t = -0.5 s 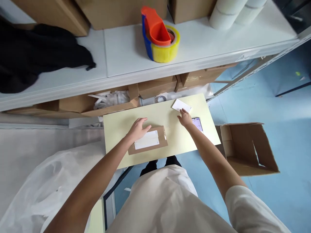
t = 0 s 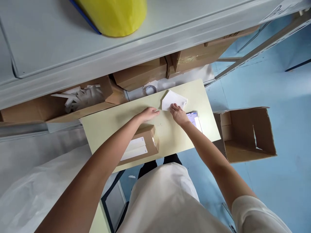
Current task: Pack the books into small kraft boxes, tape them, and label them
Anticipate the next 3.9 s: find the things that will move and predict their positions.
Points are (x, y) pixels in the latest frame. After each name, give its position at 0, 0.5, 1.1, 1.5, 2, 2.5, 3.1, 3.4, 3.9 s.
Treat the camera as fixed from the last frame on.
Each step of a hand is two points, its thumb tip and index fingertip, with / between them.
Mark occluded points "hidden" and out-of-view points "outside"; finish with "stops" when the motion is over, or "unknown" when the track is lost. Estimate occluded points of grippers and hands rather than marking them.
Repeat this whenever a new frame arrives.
white adhesive label: (173, 101) (166, 103) (166, 108) (164, 109) (158, 102) (156, 117) (94, 226) outside outside
left hand: (161, 112)/(158, 112) (155, 99)/(155, 99) (171, 105)/(171, 106) (171, 106)/(169, 110) (164, 95)/(162, 97) (160, 103)/(159, 98) (110, 203)/(117, 186) outside/(102, 221) outside
right hand: (172, 111)/(169, 109) (172, 110)/(171, 100) (173, 110)/(170, 109) (173, 110)/(173, 111) (177, 106)/(174, 106) (174, 119)/(172, 101) (118, 210)/(112, 199) outside/(87, 224) outside/(93, 223)

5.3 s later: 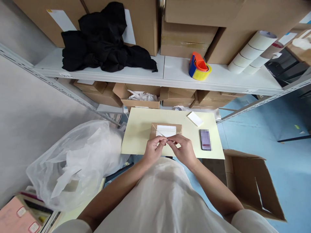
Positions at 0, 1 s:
left hand: (166, 140)/(168, 143) (159, 133)/(157, 137)
right hand: (168, 142)/(165, 141) (175, 132)/(174, 137)

